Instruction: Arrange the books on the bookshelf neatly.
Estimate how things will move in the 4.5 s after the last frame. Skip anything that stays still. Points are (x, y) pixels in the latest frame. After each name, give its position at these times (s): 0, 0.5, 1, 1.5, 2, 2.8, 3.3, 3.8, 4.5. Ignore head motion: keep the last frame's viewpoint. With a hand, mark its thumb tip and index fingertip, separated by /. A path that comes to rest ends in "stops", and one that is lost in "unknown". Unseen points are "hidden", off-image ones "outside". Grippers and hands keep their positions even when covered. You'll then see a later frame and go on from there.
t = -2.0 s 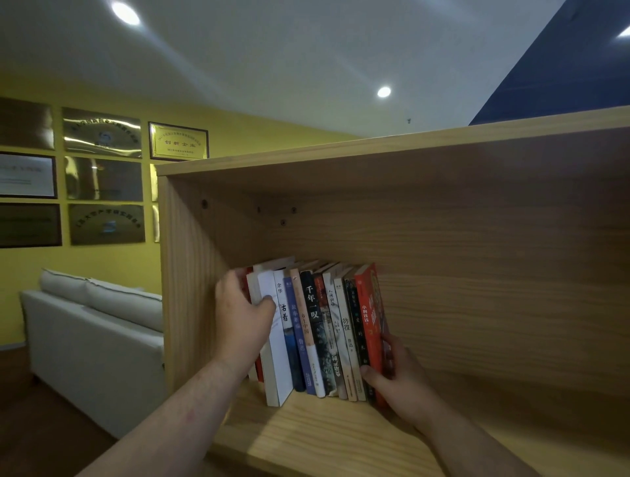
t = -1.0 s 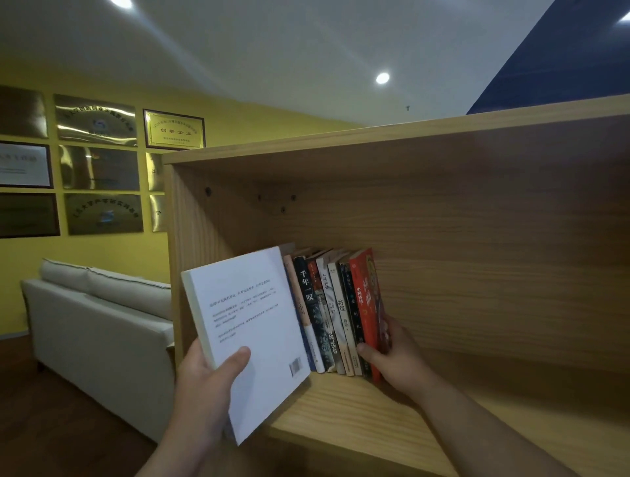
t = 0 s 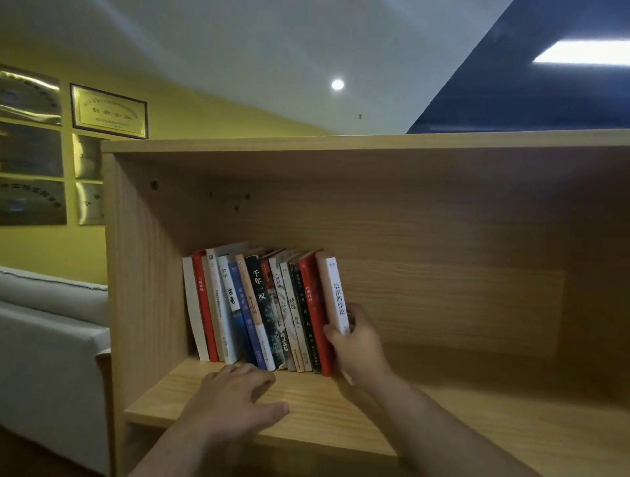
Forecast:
white paperback book: (336, 310) (322, 310) (310, 312) stops
light blue book with black stripe: (213, 308) (213, 308) (213, 308) (214, 305) (208, 318) (179, 346) (337, 348) (370, 309) (331, 314)
left hand: (293, 400)/(279, 372) (294, 400)/(283, 371) (222, 289)/(211, 263) (224, 280)/(214, 255) (199, 266)/(190, 245) (158, 342)/(157, 339) (306, 341)/(308, 325) (301, 390)/(289, 370) (302, 390)/(288, 377)
right hand: (327, 324)/(334, 307) (317, 330)/(326, 302) (308, 342)/(320, 312) (306, 341)/(324, 308) (307, 341)/(326, 308) (311, 338)/(328, 309) (352, 345)/(350, 336) (367, 315)/(369, 299) (319, 328)/(332, 303)

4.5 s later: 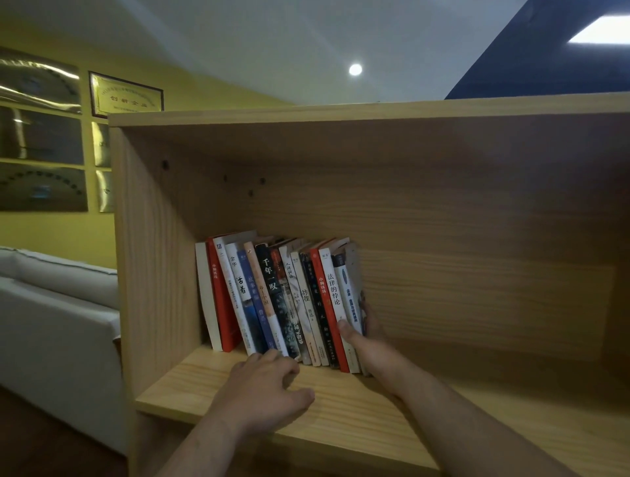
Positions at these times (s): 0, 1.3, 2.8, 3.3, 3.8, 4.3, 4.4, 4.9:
light blue book with black stripe: (351, 307) (331, 301) stops
orange and black book: (208, 296) (213, 309) (182, 303) (136, 325) (114, 334) (314, 342) (355, 338) (359, 291)
row of assorted books: (277, 301) (277, 301) (277, 301) (277, 301) (277, 301) (277, 301) (277, 301) (256, 298)
left hand: (318, 387)/(303, 371) (218, 256)/(215, 249) (188, 277)/(178, 269) (160, 304)/(104, 274) (130, 307)/(126, 305) (274, 295)/(279, 285) (296, 292)/(303, 286) (243, 314)/(227, 296)
right hand: (337, 321)/(351, 295) (339, 314)/(350, 293) (329, 312)/(340, 291) (325, 312)/(337, 291) (311, 309)/(326, 293) (336, 325)/(332, 313) (366, 334)/(363, 307) (360, 313)/(364, 292)

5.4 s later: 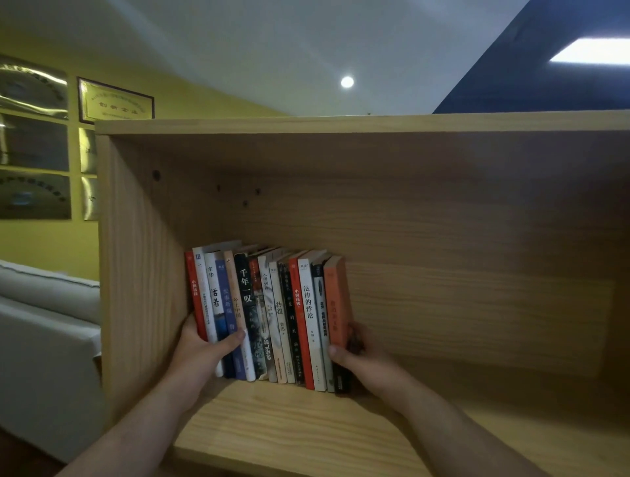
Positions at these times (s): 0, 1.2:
left hand: (244, 336)/(217, 308) (255, 362)/(224, 288)
right hand: (320, 348)/(334, 321) (305, 368)/(322, 310)

